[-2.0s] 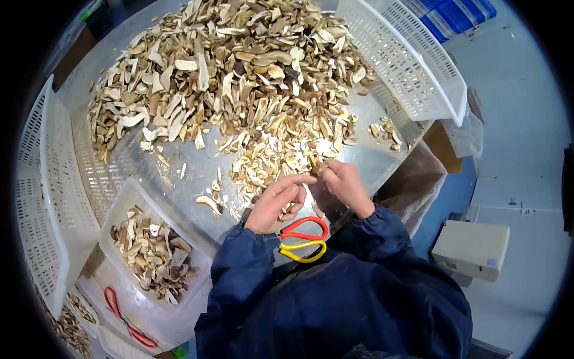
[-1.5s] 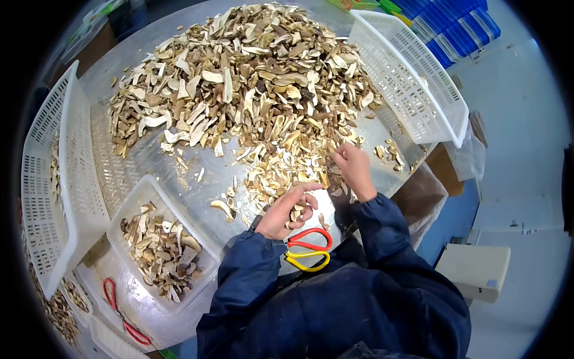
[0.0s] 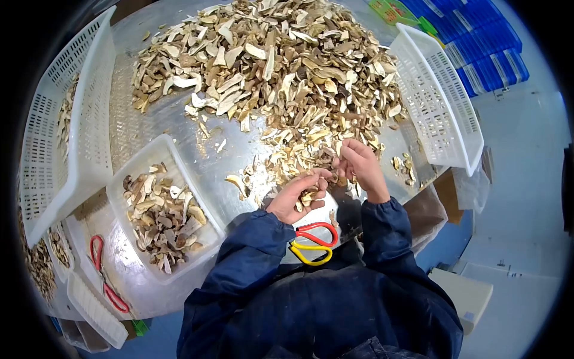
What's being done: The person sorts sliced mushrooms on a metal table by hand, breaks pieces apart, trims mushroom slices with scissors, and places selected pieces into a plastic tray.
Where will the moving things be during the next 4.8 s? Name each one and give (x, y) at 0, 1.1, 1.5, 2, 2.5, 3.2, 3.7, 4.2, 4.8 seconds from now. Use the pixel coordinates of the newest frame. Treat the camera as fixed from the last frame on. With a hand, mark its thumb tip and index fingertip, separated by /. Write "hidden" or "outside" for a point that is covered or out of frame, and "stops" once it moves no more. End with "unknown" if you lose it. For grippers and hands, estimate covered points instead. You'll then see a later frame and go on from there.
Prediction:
handful of dried mushroom slices: (307, 197) (312, 202) (311, 201) (312, 194) (309, 195) (308, 190) (307, 189) (304, 197) (146, 223)
left hand: (317, 175)/(329, 174) (321, 182)/(327, 188) (319, 180)/(330, 179) (314, 170)/(330, 162) (313, 173)/(329, 171) (308, 168)/(323, 161) (305, 167)/(320, 160) (300, 172)/(316, 162) (134, 212)/(127, 197)
right hand: (342, 148)/(338, 152) (344, 137)/(348, 139) (350, 137)/(354, 138) (343, 154)/(342, 150) (346, 135)/(349, 130) (343, 134)/(339, 136) (331, 129)/(331, 128) (327, 139)/(330, 136) (346, 184)/(344, 180)

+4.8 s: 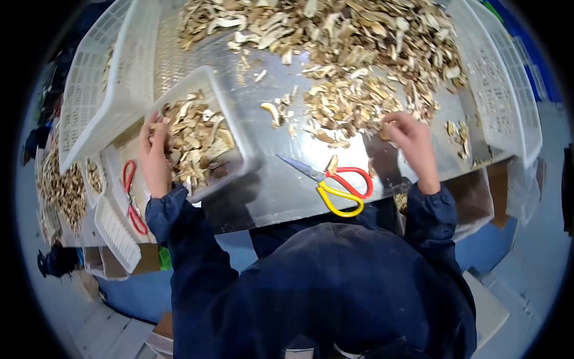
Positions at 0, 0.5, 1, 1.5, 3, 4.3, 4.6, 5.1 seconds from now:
a few pale mushroom slices: hidden hidden (329, 168) (281, 116) (380, 133) (385, 141) (383, 140) (376, 136)
left hand: (159, 127)/(157, 115) (295, 168)/(300, 144) (335, 164)/(348, 153) (288, 116)/(296, 118) (392, 121)/(400, 121) (393, 124)/(396, 129) (389, 122)/(394, 128) (392, 124)/(399, 117)
right hand: (388, 128)/(386, 124) (335, 167)/(336, 161) (370, 160)/(369, 155) (266, 132)/(261, 104) (435, 120)/(437, 116) (435, 151)/(430, 145) (458, 176)/(456, 179) (467, 183)/(472, 186)

